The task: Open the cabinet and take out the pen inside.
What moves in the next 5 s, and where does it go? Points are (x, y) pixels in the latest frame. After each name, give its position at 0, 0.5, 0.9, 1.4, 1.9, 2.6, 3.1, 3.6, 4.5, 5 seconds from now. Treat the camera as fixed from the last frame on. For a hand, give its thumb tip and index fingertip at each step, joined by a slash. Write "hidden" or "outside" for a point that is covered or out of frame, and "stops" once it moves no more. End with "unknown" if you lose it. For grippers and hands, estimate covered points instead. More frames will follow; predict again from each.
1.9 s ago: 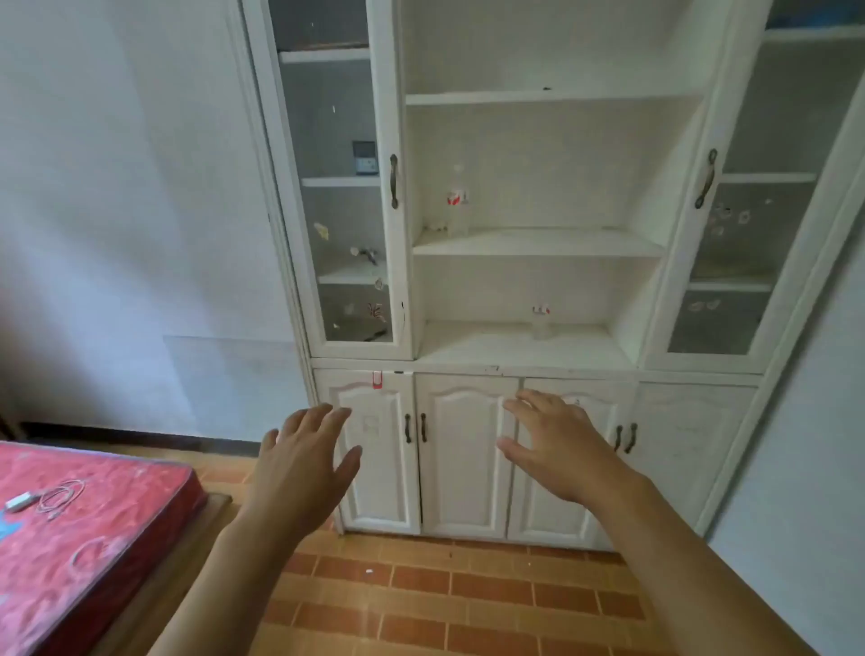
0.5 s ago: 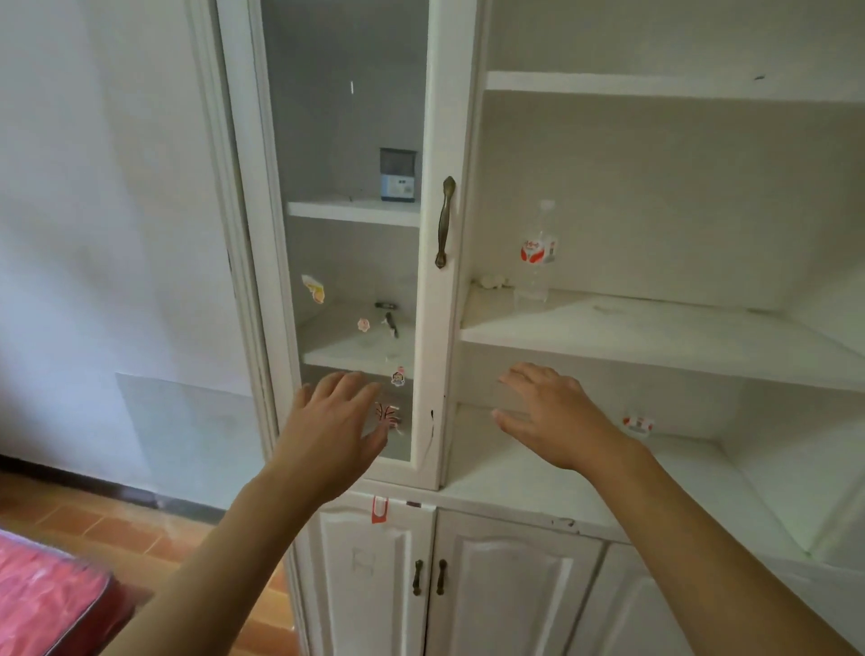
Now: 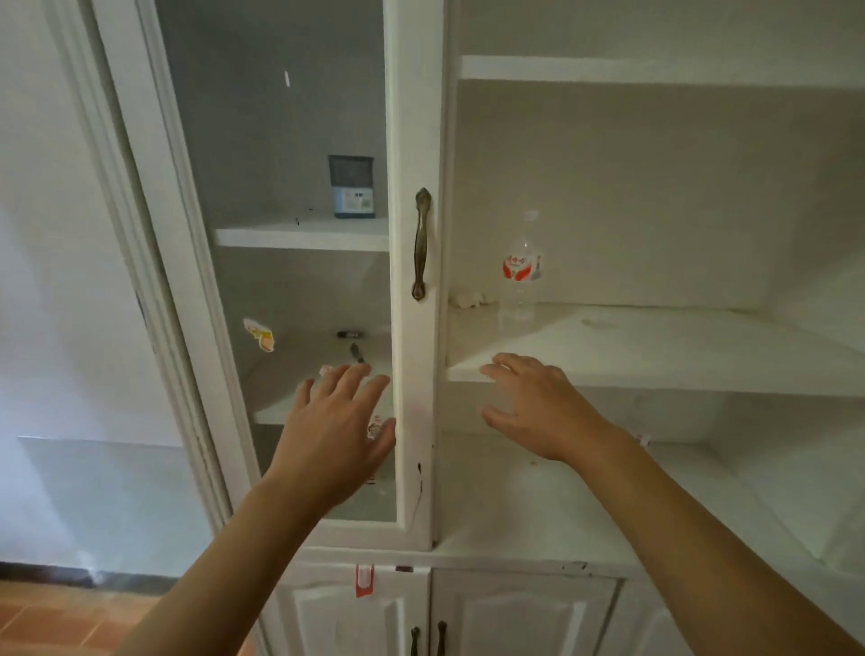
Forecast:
white cabinet door with glass panel: (304, 250) (304, 250) (304, 250) (304, 250) (307, 246) (313, 256) (300, 255) (266, 282) (86, 334) (18, 336)
left hand: (399, 415)/(387, 376) (412, 334)/(391, 299) (418, 306)/(385, 271) (431, 274)/(387, 240) (426, 274)/(390, 244) (415, 289)/(377, 251) (392, 301)/(349, 246) (326, 323)/(284, 274) (131, 557)/(85, 510) outside
right hand: (482, 403)/(484, 360) (473, 365)/(470, 341) (464, 369)/(461, 342) (466, 366)/(462, 342) (469, 365)/(464, 342) (473, 362)/(464, 330) (423, 357)/(407, 284) (368, 394)/(345, 308) (179, 515)/(123, 384) (123, 581)/(53, 486)

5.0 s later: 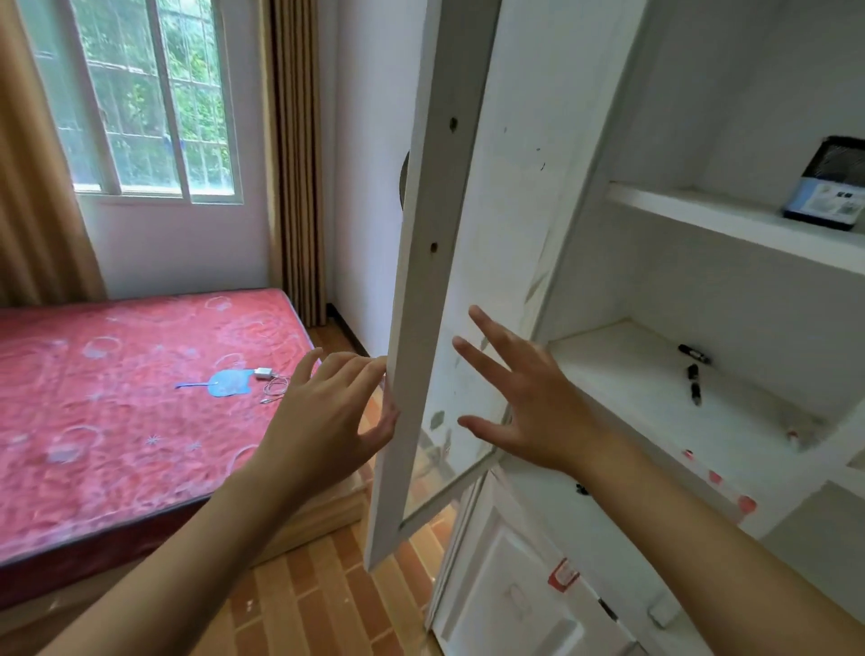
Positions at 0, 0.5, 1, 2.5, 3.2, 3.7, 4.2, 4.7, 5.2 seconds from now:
white cabinet door with glass panel: (487, 230) (472, 246) (503, 344) stops
pair of black pens: (608, 490) (608, 490) (608, 490) (608, 490) (606, 484) (605, 487) (586, 498) (584, 508) (580, 517)
left hand: (397, 407)/(387, 372) (362, 436)/(348, 397) (379, 511)/(366, 472) (540, 503)/(535, 473) (536, 501)/(532, 483) (531, 504)/(529, 484) (538, 511)/(536, 489) (546, 519)/(544, 494) (560, 524)/(556, 504)
right hand: (459, 416)/(461, 332) (430, 439)/(434, 367) (474, 511)/(480, 446) (586, 529)/(598, 500) (595, 505)/(604, 480) (590, 501)/(593, 485) (578, 514)/(576, 489) (611, 537)/(601, 492) (596, 543)/(594, 501)

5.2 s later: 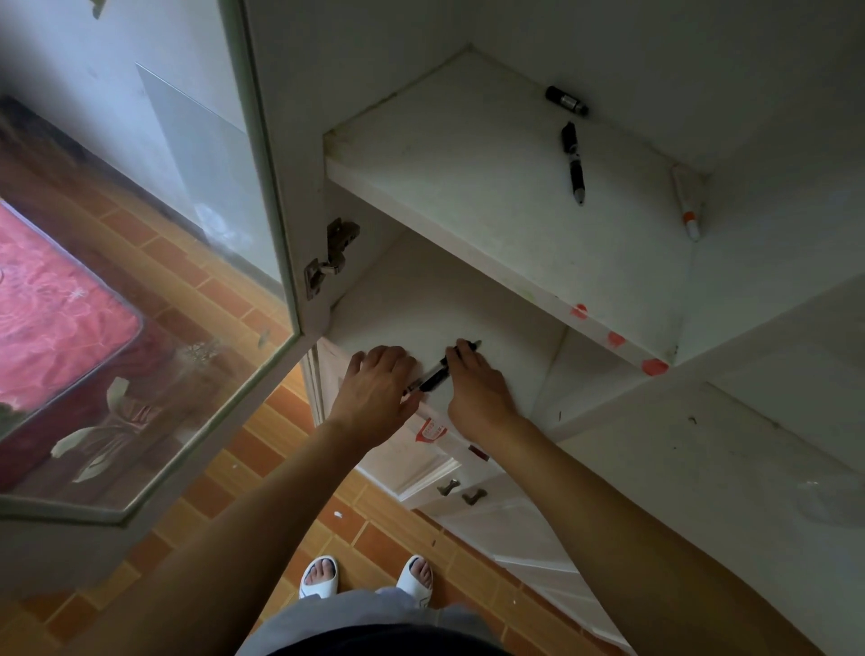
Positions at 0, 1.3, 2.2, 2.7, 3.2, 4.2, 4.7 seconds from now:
pair of black pens: (441, 369) (410, 383) (396, 380) (367, 348) (367, 238) (451, 146) (428, 145)
black pen with silver tip: (573, 162) (573, 162) (573, 162) (573, 162) (573, 162) (577, 153) (524, 191)
left hand: (418, 393)/(410, 366) (396, 394)/(392, 374) (383, 389)/(378, 375) (377, 353)/(375, 331) (380, 255)/(379, 230) (450, 167)/(457, 147) (426, 167)/(432, 144)
right hand: (462, 392)/(454, 342) (433, 383)/(428, 373) (411, 382)/(411, 360) (402, 353)/(403, 307) (458, 271)/(453, 202) (565, 173)/(584, 178) (542, 208)/(544, 216)

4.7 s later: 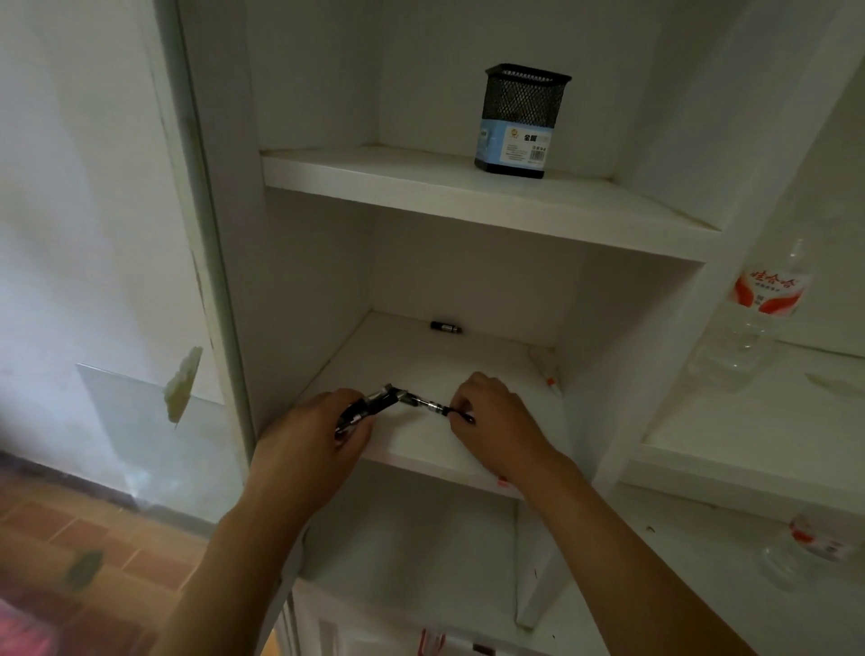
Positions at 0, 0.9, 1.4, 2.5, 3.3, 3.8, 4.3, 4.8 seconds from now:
pair of black pens: (365, 408) (378, 410) (367, 412) (364, 421) (370, 416) (370, 417) (356, 428) (356, 427)
white pen with orange band: (546, 371) hidden hidden (423, 392) (406, 389) (406, 389) (406, 389) (436, 402)
clear pen with black cap: (447, 327) (447, 327) (447, 327) (447, 327) (443, 329) (435, 346) (424, 383) (429, 408)
left hand: (366, 419)/(366, 402) (382, 417)/(381, 401) (369, 422)/(371, 401) (369, 432)/(371, 415) (375, 427)/(374, 414) (373, 426)/(373, 416) (362, 440)/(363, 425) (362, 437)/(362, 420)
right hand: (451, 412)/(455, 417) (487, 368)/(506, 358) (489, 363)/(506, 355) (413, 364)/(429, 387) (417, 329)/(447, 318) (412, 344)/(441, 358) (414, 402)/(424, 373) (428, 420)/(424, 403)

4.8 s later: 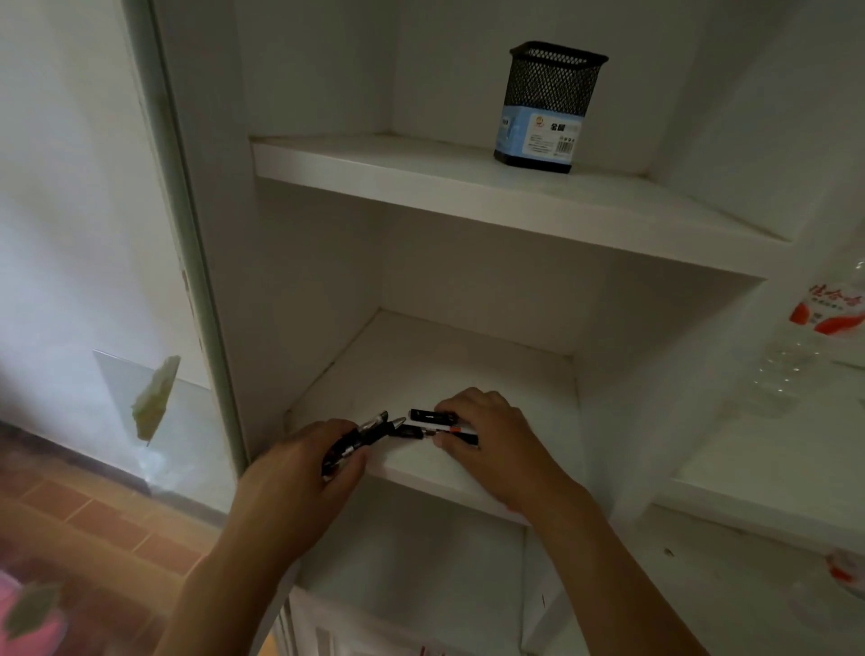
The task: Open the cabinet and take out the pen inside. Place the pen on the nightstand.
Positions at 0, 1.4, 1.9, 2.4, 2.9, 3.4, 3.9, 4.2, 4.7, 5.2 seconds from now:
pair of black pens: (355, 440) (344, 445) (359, 445) (349, 447) (344, 522) outside outside hidden hidden hidden
black pen with silver tip: (441, 436) (432, 450) (455, 428) (454, 428) (472, 527) outside outside outside hidden hidden
white pen with orange band: (439, 426) (438, 446) (458, 430) (457, 428) hidden hidden hidden hidden hidden hidden
clear pen with black cap: (437, 418) (443, 433) (457, 415) (463, 415) (485, 503) outside outside outside hidden hidden
left hand: (361, 450)/(363, 431) (353, 452)/(352, 438) (367, 454)/(368, 439) (359, 458)/(359, 438) (353, 535)/(357, 509) outside outside unknown
right hand: (434, 433)/(431, 413) (428, 452)/(440, 434) (448, 433)/(457, 434) (444, 430)/(464, 440) (452, 521)/(492, 540) outside outside outside unknown

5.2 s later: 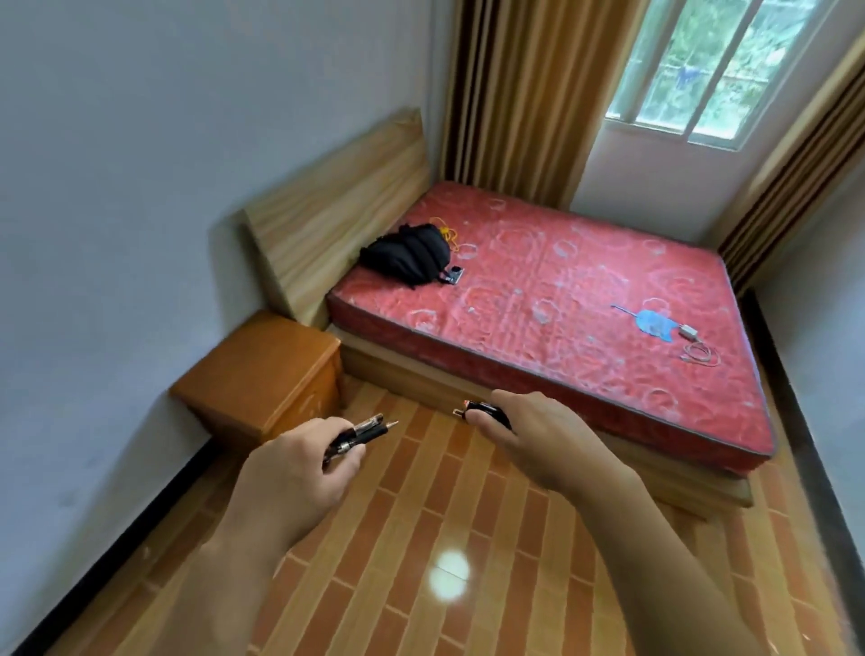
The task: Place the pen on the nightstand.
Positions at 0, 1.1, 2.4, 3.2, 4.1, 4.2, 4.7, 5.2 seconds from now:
pair of black pens: (354, 436) (240, 294) (200, 289) (267, 341) (283, 345) stops
black pen with silver tip: (480, 417) (317, 272) (249, 277) (286, 330) (296, 339) (296, 340) (298, 342) (291, 337)
clear pen with black cap: (491, 411) (319, 269) (251, 275) (287, 328) (296, 337) (296, 338) (296, 340) (289, 335)
left hand: (360, 447)/(357, 440) (246, 292)/(241, 299) (199, 291)/(201, 291) (264, 341)/(265, 341) (276, 348)/(279, 340) (271, 350)/(273, 341) (269, 349)/(272, 344) (271, 345)/(272, 332)
right hand: (470, 409)/(497, 430) (305, 270)/(328, 279) (242, 275)/(256, 279) (284, 330)/(289, 328) (301, 341)/(303, 334) (303, 342)/(305, 334) (311, 342)/(308, 337) (300, 341)/(297, 334)

